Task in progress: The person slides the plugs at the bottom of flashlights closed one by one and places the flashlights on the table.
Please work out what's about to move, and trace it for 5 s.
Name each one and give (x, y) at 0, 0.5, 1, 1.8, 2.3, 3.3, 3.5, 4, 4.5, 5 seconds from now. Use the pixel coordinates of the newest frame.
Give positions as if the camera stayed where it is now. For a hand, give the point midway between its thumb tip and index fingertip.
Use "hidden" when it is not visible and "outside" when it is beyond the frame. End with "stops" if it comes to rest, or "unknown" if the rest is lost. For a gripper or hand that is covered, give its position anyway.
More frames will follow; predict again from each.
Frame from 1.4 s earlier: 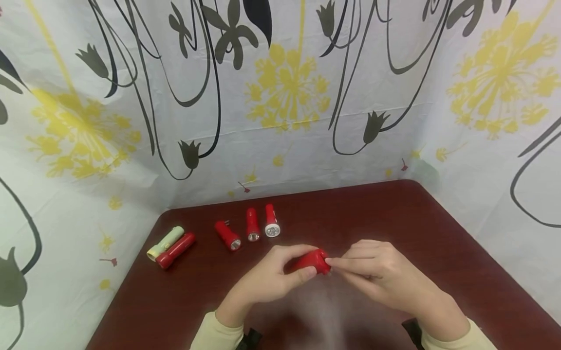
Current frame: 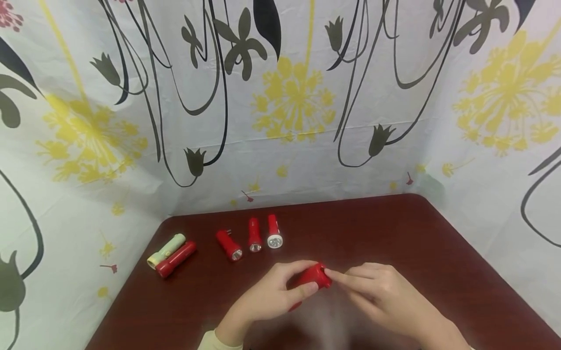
red flashlight with slide-out plug: (309, 282) (310, 283) (305, 285) (292, 278) (291, 280) (296, 225) (297, 229) (297, 233) (298, 230) (297, 228)
left hand: (328, 278) (328, 279) (320, 270) (299, 254) (298, 255) (302, 207) (303, 213) (303, 217) (306, 213) (303, 208)
right hand: (340, 282) (340, 284) (344, 274) (369, 265) (365, 271) (359, 279) (361, 281) (364, 283) (364, 284) (359, 272)

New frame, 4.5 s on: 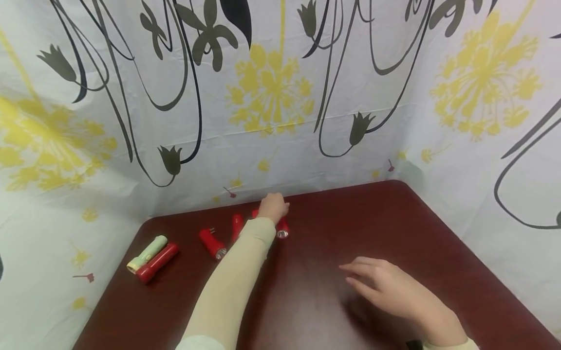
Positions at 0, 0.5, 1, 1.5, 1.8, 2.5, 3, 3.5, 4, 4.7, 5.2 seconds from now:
left hand: (290, 206) (285, 202) (284, 230) (256, 258) (256, 267) (254, 269) (250, 267) (223, 248) (206, 233) (211, 236) (212, 230)
right hand: (347, 276) (342, 263) (345, 253) (343, 252) (344, 257) (336, 262) (338, 263) (330, 259) (320, 270) (313, 275) (313, 276)

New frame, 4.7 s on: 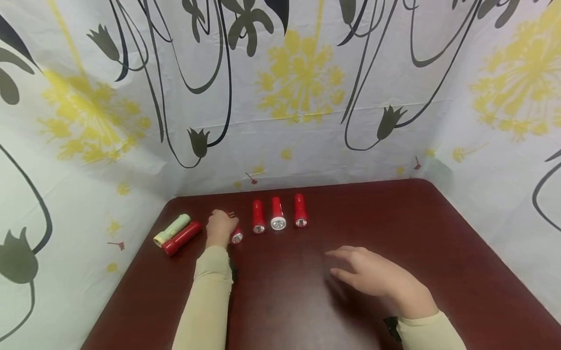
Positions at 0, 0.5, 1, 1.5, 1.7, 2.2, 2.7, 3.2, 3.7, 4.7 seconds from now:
red flashlight with slide-out plug: (233, 229) (232, 222) (259, 215) (293, 235) (299, 240) (304, 240) (305, 241) (305, 241) (309, 244) (316, 251)
left hand: (232, 218) (234, 213) (264, 206) (301, 229) (308, 235) (315, 236) (316, 238) (317, 237) (321, 240) (330, 248)
right hand: (332, 264) (332, 264) (335, 259) (341, 248) (342, 243) (343, 240) (336, 246) stops

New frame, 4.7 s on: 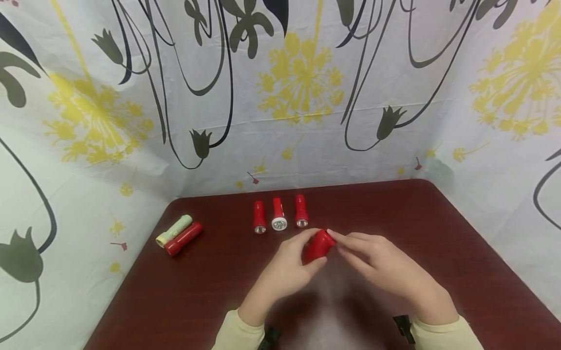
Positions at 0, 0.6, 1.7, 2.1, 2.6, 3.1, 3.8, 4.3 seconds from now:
red flashlight with slide-out plug: (316, 249) (313, 256) (316, 254) (325, 223) (326, 210) stops
left hand: (331, 247) (327, 244) (330, 235) (332, 205) (334, 197) (335, 201) (288, 195) (213, 214)
right hand: (338, 247) (344, 246) (350, 254) (351, 257) (357, 259) (366, 261) (355, 263) (354, 265)

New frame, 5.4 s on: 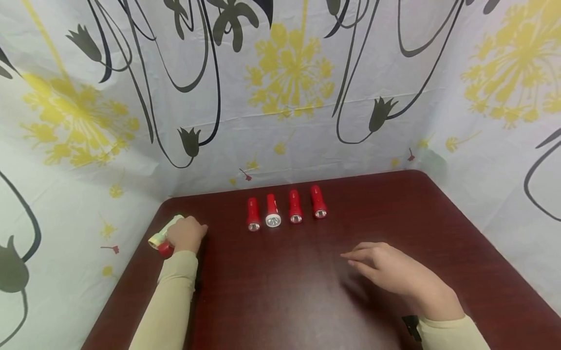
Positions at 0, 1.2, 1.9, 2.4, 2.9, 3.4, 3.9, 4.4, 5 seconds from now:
larger dark red flashlight: (171, 244) (187, 232) (227, 233) (259, 236) (285, 247) (294, 252) stops
left hand: (204, 230) (206, 227) (246, 217) (277, 224) (306, 238) (315, 243) (315, 244) stops
right hand: (350, 262) (349, 262) (350, 248) (343, 237) (337, 239) (335, 251) (334, 252) (334, 254) (335, 257)

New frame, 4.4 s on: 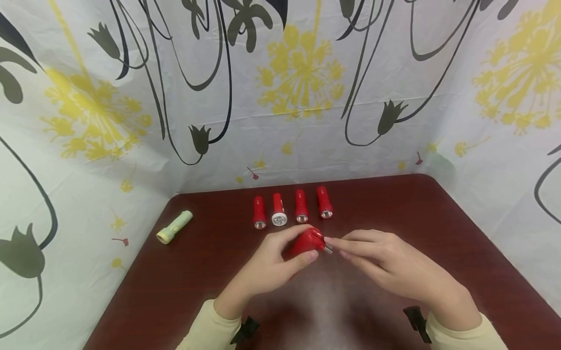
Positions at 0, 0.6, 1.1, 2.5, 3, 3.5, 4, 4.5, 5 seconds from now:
larger dark red flashlight: (305, 246) (305, 246) (306, 248) (312, 255) (313, 255) (309, 254) (307, 248) (320, 203) (354, 183)
left hand: (322, 243) (325, 246) (326, 248) (331, 254) (332, 256) (327, 255) (324, 246) (336, 203) (366, 191)
right hand: (341, 253) (342, 256) (340, 256) (340, 258) (342, 260) (344, 257) (348, 259) (347, 264) (346, 264)

